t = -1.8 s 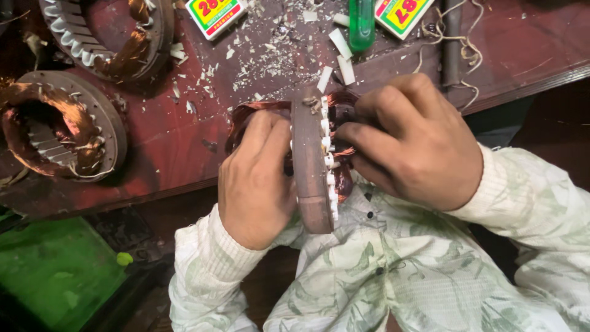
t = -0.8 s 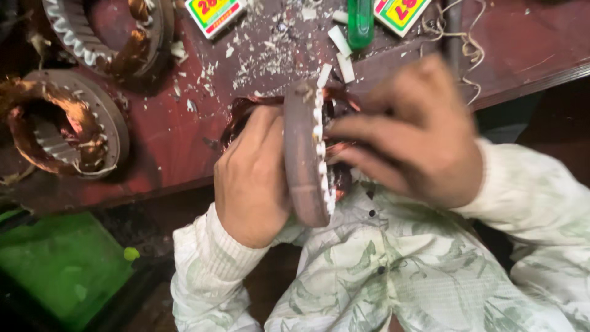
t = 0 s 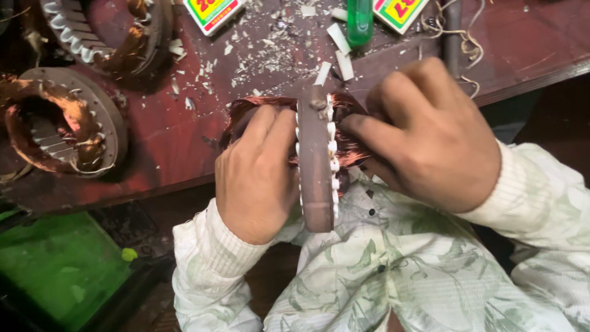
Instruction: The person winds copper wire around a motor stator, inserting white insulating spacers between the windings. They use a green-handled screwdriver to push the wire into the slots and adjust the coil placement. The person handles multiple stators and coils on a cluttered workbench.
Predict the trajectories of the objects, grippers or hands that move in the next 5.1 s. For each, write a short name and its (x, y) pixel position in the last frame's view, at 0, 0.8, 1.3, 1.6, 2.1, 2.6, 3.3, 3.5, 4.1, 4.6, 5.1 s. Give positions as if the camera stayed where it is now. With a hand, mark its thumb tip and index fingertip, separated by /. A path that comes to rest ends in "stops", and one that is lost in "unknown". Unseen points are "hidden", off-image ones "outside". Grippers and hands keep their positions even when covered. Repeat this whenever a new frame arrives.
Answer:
metal stator ring with white slot liners: (317, 159) (315, 163) (323, 136) (318, 138) (312, 132) (302, 132) (306, 126) (313, 125) (301, 131) (313, 133) (312, 122)
copper wire coil: (293, 129) (296, 134) (297, 112) (306, 114) (341, 103) (338, 101) (331, 99) (336, 81) (327, 105) (334, 85) (329, 80)
left hand: (292, 157)/(294, 121) (300, 159)/(297, 128) (289, 155)/(296, 132) (267, 144)/(264, 99) (316, 100)/(315, 31) (291, 86)/(302, 48) (317, 91)/(302, 40) (317, 93)/(304, 40) (315, 93)/(299, 48) (309, 92)/(305, 47) (310, 92)/(305, 38)
right hand: (365, 156)/(357, 124) (361, 169)/(355, 138) (377, 129)/(366, 109) (376, 127)/(360, 103) (348, 100)/(342, 33) (361, 88)/(348, 40) (337, 102)/(332, 71) (339, 111)/(334, 77) (346, 99)/(343, 66) (340, 113)/(339, 80) (342, 114)/(336, 80)

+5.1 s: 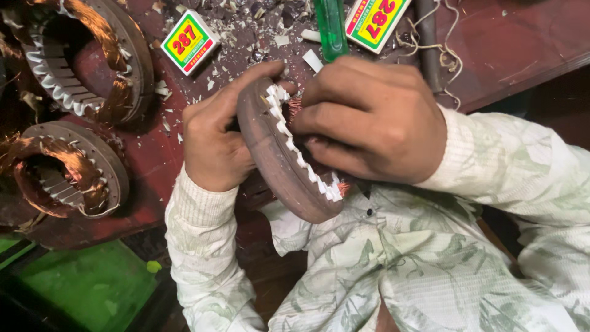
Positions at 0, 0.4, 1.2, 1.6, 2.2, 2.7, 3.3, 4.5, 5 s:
metal stator ring with white slot liners: (290, 149) (279, 158) (306, 156) (317, 146) (328, 143) (347, 126) (333, 148) (344, 146) (337, 147)
copper wire coil: (297, 115) (291, 128) (322, 147) (282, 169) (268, 173) (255, 174) (231, 182) (237, 183) (232, 174)
left hand: (286, 119)/(272, 72) (277, 123)/(268, 78) (278, 135)/(277, 72) (283, 172)/(241, 141) (269, 206)/(265, 200) (235, 223)/(232, 220) (296, 188)/(246, 153) (298, 186)/(288, 155) (280, 195)/(272, 158)
right hand: (315, 144)/(302, 118) (316, 148)/(308, 119) (341, 166)/(329, 119) (353, 211)/(361, 124) (366, 216)/(375, 107) (395, 202)/(415, 102) (366, 234)/(389, 120) (368, 195)/(400, 133) (359, 194)/(389, 132)

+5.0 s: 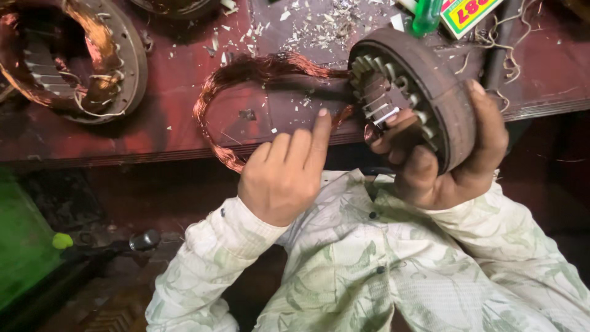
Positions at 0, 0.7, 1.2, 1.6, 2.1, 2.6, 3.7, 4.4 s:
metal stator ring with white slot liners: (412, 101) (411, 101) (402, 103) (397, 106) (369, 114) (371, 119) (380, 117) (394, 127)
copper wire coil: (269, 111) (276, 112) (258, 117) (271, 100) (268, 53) (279, 42) (273, 57) (424, 72)
left hand: (309, 150)/(323, 105) (295, 179)/(305, 140) (239, 170)/(240, 152) (294, 153)/(285, 109) (376, 79)/(401, 29) (377, 84)/(397, 37) (381, 82)/(400, 38) (389, 89)/(419, 41)
right hand: (414, 155)/(480, 92) (408, 153)/(470, 95) (397, 152)/(459, 95) (382, 153)/(446, 98) (451, 91)/(488, 36) (399, 90)/(411, 50) (398, 83)/(414, 70) (432, 60)/(444, 29)

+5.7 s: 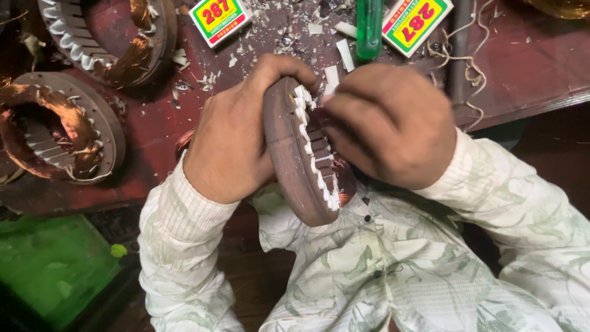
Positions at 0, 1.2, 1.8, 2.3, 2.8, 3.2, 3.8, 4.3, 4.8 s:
metal stator ring with white slot liners: (301, 152) (301, 163) (302, 166) (294, 153) (306, 153) (303, 153) (299, 150) (302, 158) (325, 155)
copper wire coil: (324, 120) (324, 131) (319, 149) (235, 121) (235, 133) (232, 123) (236, 126) (238, 130) (259, 115)
left hand: (306, 127)/(303, 73) (308, 124)/(308, 84) (312, 133)/(301, 84) (276, 210)/(257, 182) (342, 207)/(286, 174) (343, 205)/(287, 178) (343, 206)/(283, 171) (340, 200)/(290, 174) (351, 189)/(306, 177)
right hand: (336, 125)/(339, 101) (330, 149)/(314, 136) (344, 158)/(335, 146) (332, 160)/(341, 136) (357, 116)/(367, 104) (382, 137)/(393, 111) (391, 167)/(384, 151) (339, 156)/(347, 148) (360, 156)/(368, 142)

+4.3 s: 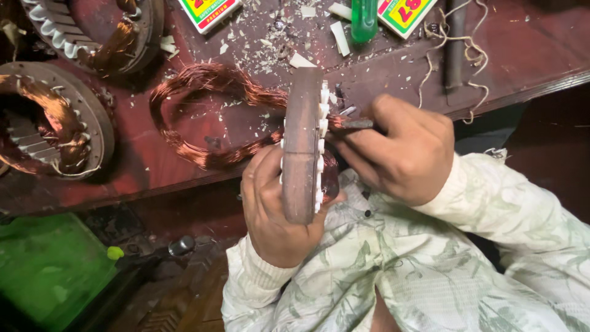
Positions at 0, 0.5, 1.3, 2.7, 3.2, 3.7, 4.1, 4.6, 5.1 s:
metal stator ring with white slot liners: (304, 146) (328, 143) (309, 140) (311, 143) (311, 138) (305, 136) (318, 132) (320, 137) (307, 150)
copper wire coil: (238, 117) (260, 101) (261, 112) (256, 118) (233, 108) (271, 140) (264, 127) (247, 143) (224, 151)
left hand: (343, 190)/(292, 162) (355, 179)/(309, 164) (357, 188)/(300, 161) (353, 184)/(300, 163) (349, 183)/(298, 160) (353, 189)/(298, 172) (343, 206)/(291, 163) (115, 202)/(163, 149) (108, 178)/(108, 158)
right hand: (342, 145)/(351, 136) (364, 144)/(373, 129) (343, 140)/(346, 125) (347, 143)/(347, 123) (327, 154)/(329, 131) (376, 172)/(386, 141) (353, 124)/(371, 81) (344, 148)/(354, 127) (339, 146)/(325, 129)

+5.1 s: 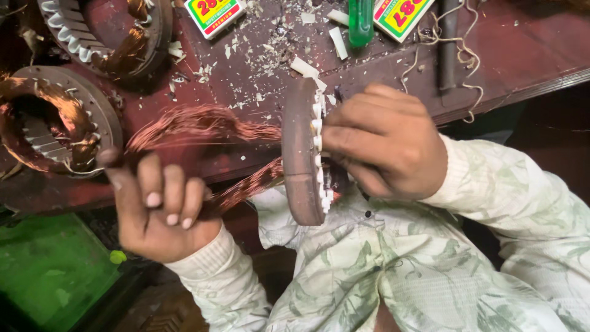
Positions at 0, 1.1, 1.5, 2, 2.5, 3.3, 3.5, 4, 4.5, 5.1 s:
metal stator ring with white slot liners: (305, 151) (324, 158) (320, 154) (288, 150) (286, 149) (302, 155) (304, 154) (293, 155) stops
copper wire coil: (226, 152) (253, 167) (298, 158) (330, 141) (309, 150) (325, 170) (327, 170) (317, 167) stops
left hand: (115, 178)/(116, 159) (167, 223)/(132, 185) (356, 235)/(269, 171) (322, 205)/(250, 166) (311, 218)/(241, 164) (344, 236)/(274, 135) (342, 238)/(279, 134) (339, 237)/(279, 127) (330, 239)/(280, 120) (326, 243)/(281, 125)
right hand: (336, 147)/(322, 131) (395, 109)/(345, 100) (420, 121)/(375, 119) (450, 119)/(410, 98) (372, 196)/(338, 150) (366, 182)/(328, 149) (360, 175)/(330, 148) (348, 168)/(314, 142) (355, 175)/(317, 135) (347, 173)/(317, 137)

